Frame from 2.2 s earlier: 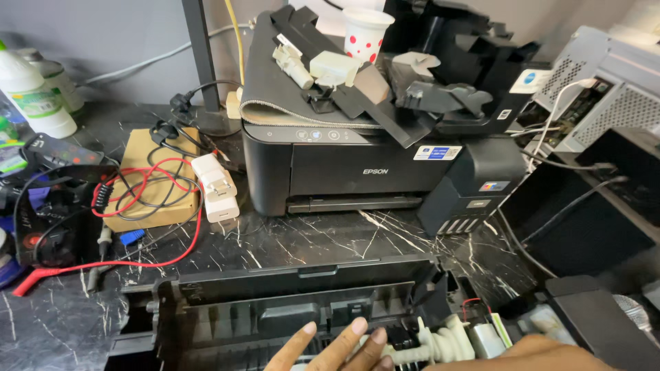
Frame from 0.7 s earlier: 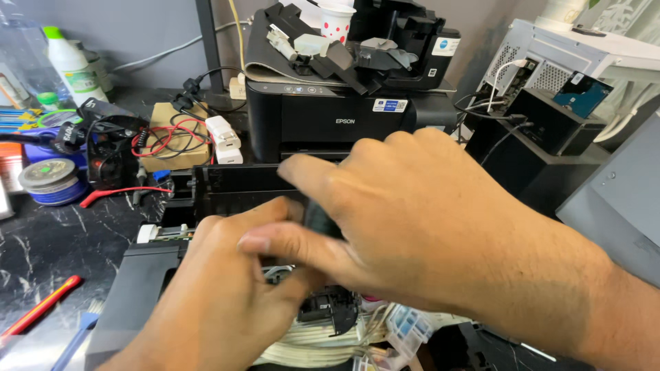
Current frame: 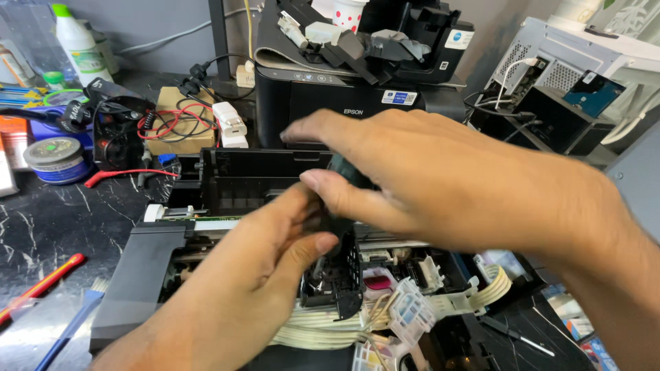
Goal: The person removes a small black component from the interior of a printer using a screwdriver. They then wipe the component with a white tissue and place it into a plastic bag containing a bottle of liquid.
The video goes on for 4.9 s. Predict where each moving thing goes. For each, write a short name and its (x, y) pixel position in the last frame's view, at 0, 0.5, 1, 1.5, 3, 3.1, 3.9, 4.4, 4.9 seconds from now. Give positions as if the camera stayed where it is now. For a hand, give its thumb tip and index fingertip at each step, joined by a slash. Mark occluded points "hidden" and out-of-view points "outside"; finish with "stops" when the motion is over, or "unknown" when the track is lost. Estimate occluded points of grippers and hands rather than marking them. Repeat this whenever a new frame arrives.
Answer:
green-handled screwdriver: (338, 206) (346, 215) (351, 207) (345, 212) (360, 218) (347, 211) (356, 204) (383, 231) (438, 218)
left hand: (340, 239)/(356, 200) (351, 244)/(310, 210) (343, 225)/(361, 186) (346, 242)/(307, 225) (373, 279)/(329, 267) (377, 268)/(318, 258) (362, 258)/(350, 231) (344, 250)/(347, 237) (308, 293)/(296, 294)
right hand: (315, 188)/(296, 140) (293, 202)/(306, 167) (353, 203)/(315, 138) (312, 223)/(276, 163) (303, 263)/(318, 229) (292, 230)/(313, 213) (333, 219)/(335, 193) (374, 252)/(374, 210) (447, 214)/(460, 189)

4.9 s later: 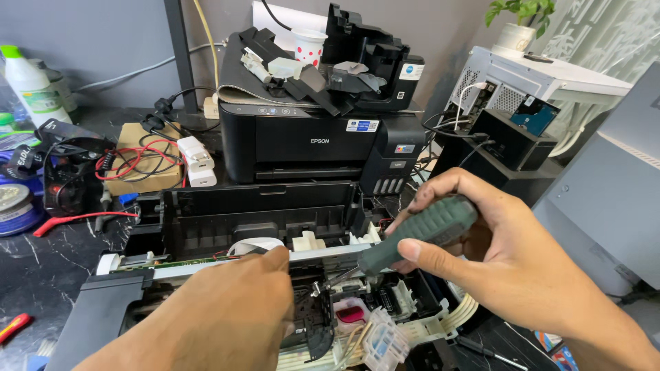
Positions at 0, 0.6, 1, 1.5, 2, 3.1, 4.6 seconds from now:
green-handled screwdriver: (397, 247) (401, 254) (400, 261) (406, 255) (426, 250) (434, 256) (497, 230)
black printhead carriage: (307, 319) (313, 316) (315, 312) (315, 326) (313, 326) (296, 308) (296, 308)
left hand: (278, 333)/(265, 335) (288, 366)/(274, 315) (287, 332)/(274, 316) (285, 316)/(293, 305) (301, 299)/(306, 284) (287, 273)/(302, 264) (470, 264)/(458, 230)
right hand: (404, 243)/(416, 217) (415, 253)/(424, 233) (417, 260)/(426, 238) (433, 256)/(440, 233) (463, 254)/(472, 232) (482, 257)/(491, 242) (515, 249)/(524, 238)

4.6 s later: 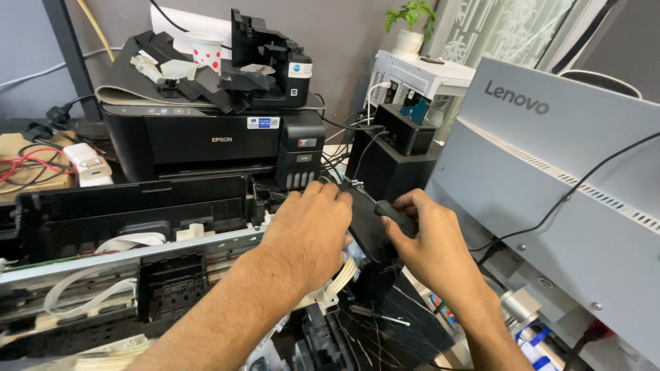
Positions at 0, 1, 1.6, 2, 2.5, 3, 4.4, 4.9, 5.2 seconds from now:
black printhead carriage: (171, 289) (171, 289) (175, 305) (177, 309) (188, 308) (205, 292) hidden (162, 297) (172, 301)
left hand: (348, 240)/(339, 210) (171, 256)/(183, 237) (123, 297)/(152, 277) (136, 288)/(146, 276) (135, 275)/(141, 273) (135, 265)/(133, 281) unknown
right hand: (383, 221)/(393, 211) (242, 265)/(255, 247) (190, 301)/(186, 291) (208, 309)/(209, 311) (221, 320)/(224, 305) (236, 304)/(250, 295) (186, 299)/(203, 293) (198, 288)/(202, 283) (194, 297)/(197, 276)

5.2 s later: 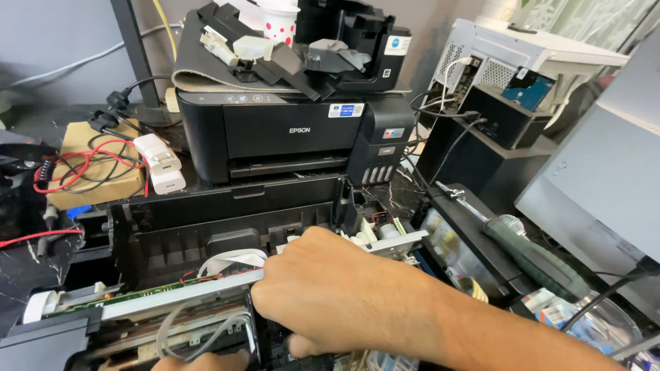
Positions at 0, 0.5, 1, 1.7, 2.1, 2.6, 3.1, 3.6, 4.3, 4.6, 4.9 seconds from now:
black printhead carriage: (278, 342) (287, 338) (283, 337) (295, 322) (300, 323) (300, 324) (292, 331) (311, 320) (291, 319) (277, 320) (285, 330)
right hand: (303, 338)/(304, 310) (303, 341)/(307, 304) (305, 337)/(303, 306) (303, 331)/(301, 308) (300, 329)/(312, 309) (293, 336)/(305, 313) (300, 305)/(285, 307) (341, 305)/(354, 316) (433, 355)/(414, 346) (581, 296)/(527, 279) outside/(545, 344)

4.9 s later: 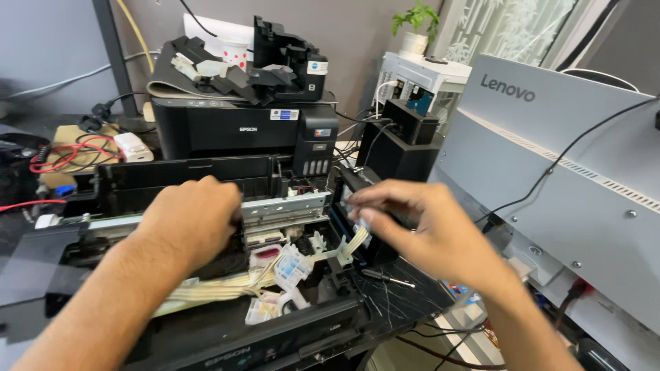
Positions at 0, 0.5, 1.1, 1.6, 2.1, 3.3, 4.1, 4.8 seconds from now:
thin metal pry tool: (18, 327) (18, 327) (18, 327) (62, 294) (40, 278) (327, 182) (271, 200) (271, 218)
black printhead carriage: (227, 256) (214, 258) (192, 263) (192, 263) (192, 263) hidden (245, 254) (244, 258)
left hand: (226, 227)/(226, 216) (222, 265)/(239, 238) outside (10, 339)/(24, 338) outside/(3, 317) (227, 260)/(227, 244) (221, 261)/(216, 256) (224, 268)/(213, 252)
right hand: (362, 216)/(347, 204) (220, 272)/(211, 225) outside outside outside (291, 184)/(276, 185) (238, 211)/(250, 207) (242, 225)/(247, 217)

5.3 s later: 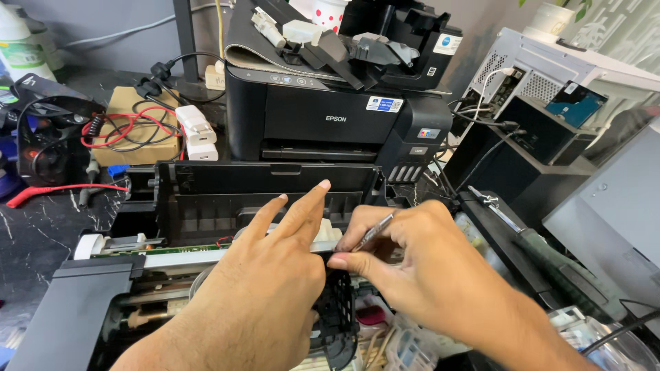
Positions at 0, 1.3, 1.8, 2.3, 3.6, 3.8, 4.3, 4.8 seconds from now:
thin metal pry tool: (363, 240) (400, 256) (419, 234) (450, 215) hidden hidden hidden hidden
black printhead carriage: (332, 307) (333, 305) (330, 303) (323, 303) (307, 294) (310, 295) (320, 292) (317, 294)
left hand: (307, 321)/(292, 286) (308, 298)/(296, 292) (308, 292)/(296, 286) (308, 309)/(287, 281) (307, 289)/(305, 267) (308, 284)/(308, 261) (316, 280)/(317, 252) (316, 290)/(318, 265)
right hand: (334, 259)/(345, 273) (362, 279)/(381, 282) (405, 233)/(404, 247) (442, 207)/(431, 201) (411, 310)/(404, 299) (409, 290)/(414, 282) (346, 363)/(338, 199) (326, 347)/(329, 201)

